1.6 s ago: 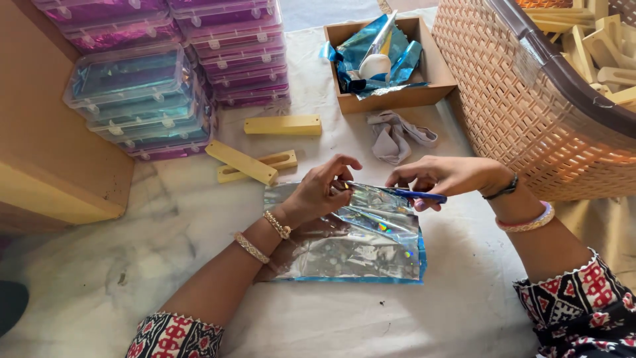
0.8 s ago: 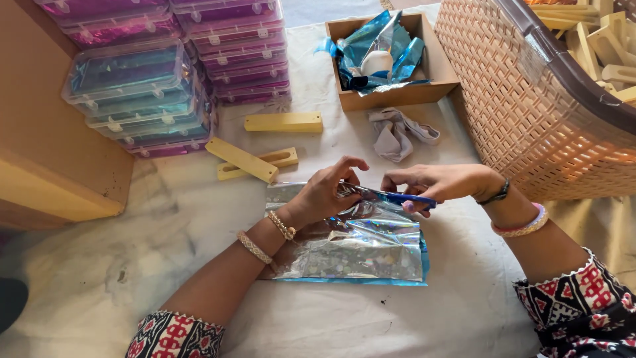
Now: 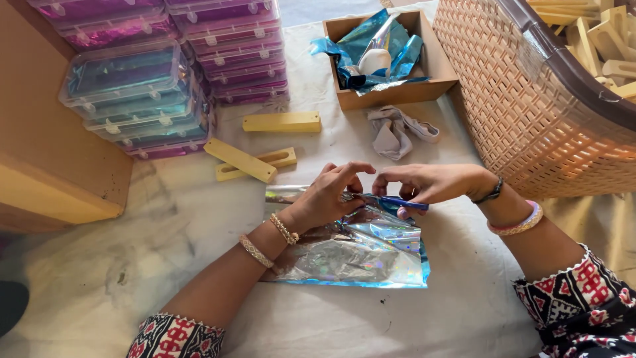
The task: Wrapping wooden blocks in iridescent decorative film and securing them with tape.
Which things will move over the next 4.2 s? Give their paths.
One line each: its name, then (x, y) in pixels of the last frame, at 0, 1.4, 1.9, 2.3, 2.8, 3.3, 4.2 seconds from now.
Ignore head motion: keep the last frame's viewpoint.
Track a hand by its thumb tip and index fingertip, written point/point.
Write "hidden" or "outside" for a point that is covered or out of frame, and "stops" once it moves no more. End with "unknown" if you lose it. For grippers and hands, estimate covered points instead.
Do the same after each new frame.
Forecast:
blue and silver iridescent film sheet: (348, 243) (356, 246) (358, 246) (361, 250) (370, 242) stops
blue and silver iridescent film sheet: (354, 249) (360, 250) (361, 250) (365, 254) (375, 248) stops
left hand: (361, 205)/(373, 171) (355, 203)/(374, 169) (357, 206)/(377, 171) (363, 210)/(383, 176) (346, 202)/(358, 162) (348, 200)/(364, 164) (353, 202)/(370, 167)
right hand: (397, 218)/(375, 199) (400, 217)/(384, 202) (396, 219)/(382, 206) (395, 224)/(372, 206) (418, 218)/(388, 197) (412, 218)/(401, 202) (409, 225)/(400, 205)

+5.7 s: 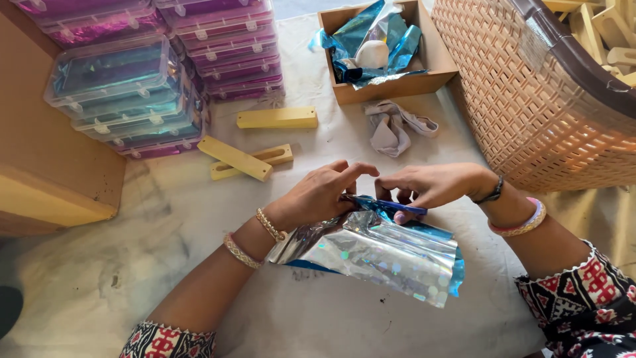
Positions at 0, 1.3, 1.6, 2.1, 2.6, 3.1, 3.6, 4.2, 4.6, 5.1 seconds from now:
blue-handled scissors: (388, 205) (380, 194) (379, 188) (379, 181) (375, 185) (374, 186) (376, 186) (367, 155) (389, 164) (374, 160)
blue and silver iridescent film sheet: (370, 249) (365, 251) (368, 247) (361, 239) (353, 244) (357, 248) (368, 258) (385, 225) (366, 215) (368, 208)
blue and silver iridescent film sheet: (373, 253) (368, 258) (372, 255) (369, 244) (376, 247) (379, 247) (375, 250) (377, 239) (347, 237) (370, 255)
left hand: (357, 207)/(376, 173) (337, 197)/(349, 152) (337, 191)/(347, 140) (332, 176)/(327, 121) (337, 185)/(339, 127) (343, 190)/(347, 128) (347, 193)/(351, 129) (348, 193)/(354, 141) (324, 172)/(327, 159) (333, 165)/(326, 161)
right hand: (396, 224)/(388, 207) (395, 215)/(376, 201) (398, 210)/(374, 196) (391, 203)/(363, 181) (389, 210)/(366, 187) (388, 212)/(370, 190) (388, 213)/(370, 189) (379, 185)/(370, 163) (390, 174)/(381, 152) (365, 178)/(364, 156)

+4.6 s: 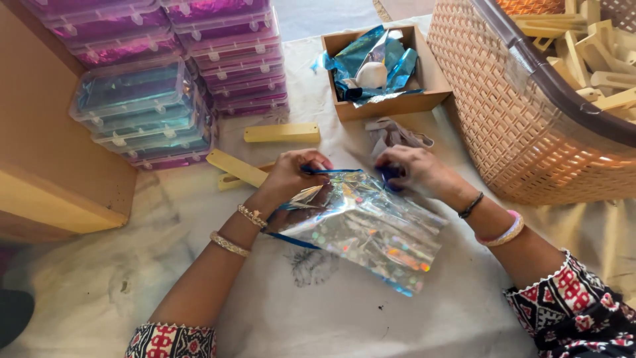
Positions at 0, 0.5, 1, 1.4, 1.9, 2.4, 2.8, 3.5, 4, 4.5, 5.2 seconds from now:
blue-handled scissors: (388, 174) (379, 170) (374, 177) (371, 183) stops
blue and silver iridescent film sheet: (366, 224) (376, 218) (397, 132) (418, 133) (429, 138) (422, 147) (405, 122) (400, 120) (385, 123) (399, 122) (399, 122)
blue and silver iridescent film sheet: (348, 235) (369, 252) (399, 183) (351, 172) (410, 200) (417, 184) (417, 184) (417, 184) (417, 184) (381, 203) (213, 265)
left hand: (326, 182)/(329, 169) (334, 175)/(328, 171) (338, 135)/(324, 135) (317, 108)/(326, 102) (406, 155)/(403, 146) (407, 147)/(408, 137) (410, 147)/(404, 147) (405, 146)/(399, 147) (403, 135)/(396, 129) (391, 132)/(374, 122) (266, 111)/(255, 134)
right hand: (389, 184)/(380, 163) (365, 187)/(364, 167) (405, 132)/(410, 134) (424, 135)/(426, 117) (425, 131)/(426, 120) (414, 98)/(415, 94) (410, 98)/(406, 98) (410, 90)/(408, 91) (409, 83)/(406, 84) (396, 86)/(396, 85) (280, 176)/(269, 168)

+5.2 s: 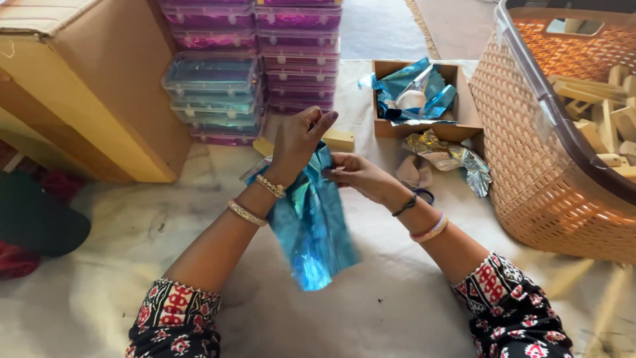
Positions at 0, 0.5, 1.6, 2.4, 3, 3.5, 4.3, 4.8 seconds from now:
blue and silver iridescent film sheet: (310, 219) (339, 191) (346, 180) (364, 161) (353, 211) (342, 228) (351, 230) (353, 228)
left hand: (335, 114)/(318, 133) (325, 133)/(324, 126) (309, 161)/(306, 154) (332, 218)/(342, 206) (332, 175)/(326, 141) (324, 189)/(328, 175) (366, 235)/(373, 204) (364, 230)/(361, 196)
right hand: (329, 174)/(319, 166) (356, 186)/(348, 168) (382, 177)/(375, 157) (388, 126)/(379, 131) (381, 138)/(377, 151) (366, 160)/(358, 171) (395, 165)/(395, 158) (355, 187)/(347, 168)

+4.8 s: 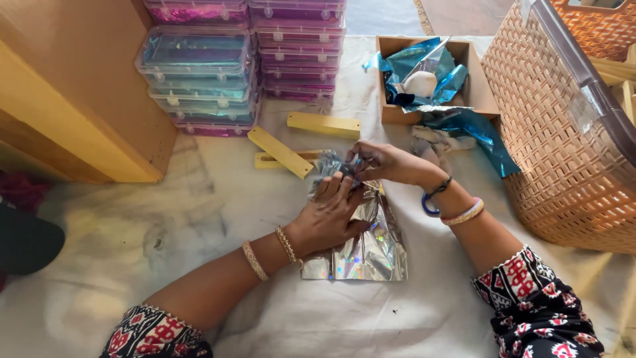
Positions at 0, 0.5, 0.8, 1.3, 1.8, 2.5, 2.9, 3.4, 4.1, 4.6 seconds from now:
pair of yellow wooden blocks: (284, 155) (284, 155) (284, 155) (284, 155) (276, 157) (327, 175) (358, 179) (362, 184) (361, 193) (361, 193)
left hand: (367, 226)/(364, 190) (370, 229)/(382, 200) (368, 229)/(379, 196) (364, 227)/(376, 196) (366, 226)/(376, 196) (367, 226)/(378, 193) (349, 222)/(363, 184) (328, 191)/(327, 159) (324, 202)/(323, 179) (326, 202)/(323, 180)
right hand: (357, 180)/(348, 159) (367, 160)/(370, 153) (375, 156)/(379, 141) (299, 163)/(304, 142) (306, 163)/(295, 143) (351, 183)/(346, 167) (376, 193)/(370, 174) (372, 196)/(368, 173) (396, 210)/(378, 180) (398, 208)/(384, 183)

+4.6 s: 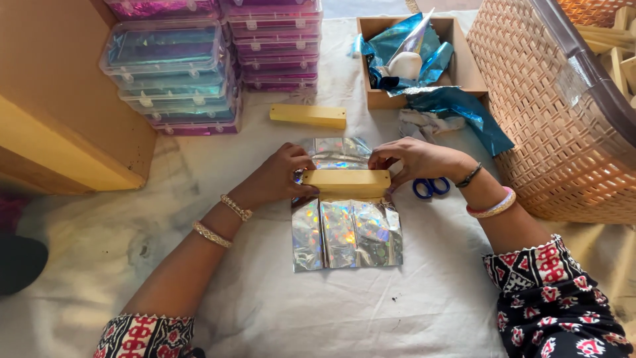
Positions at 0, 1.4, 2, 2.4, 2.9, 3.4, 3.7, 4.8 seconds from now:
left hand: (316, 194)/(312, 171) (307, 200)/(303, 172) (304, 200)/(310, 179) (298, 201)/(304, 193) (332, 195)/(325, 173) (331, 196)/(327, 176) (329, 197)/(328, 174) (321, 196)/(344, 185)
right hand: (389, 194)/(373, 170) (369, 163)/(366, 159) (378, 193)/(376, 183) (380, 195)/(378, 187) (379, 197)/(381, 187) (369, 194)/(361, 167) (375, 199)/(363, 169) (381, 198)/(373, 171)

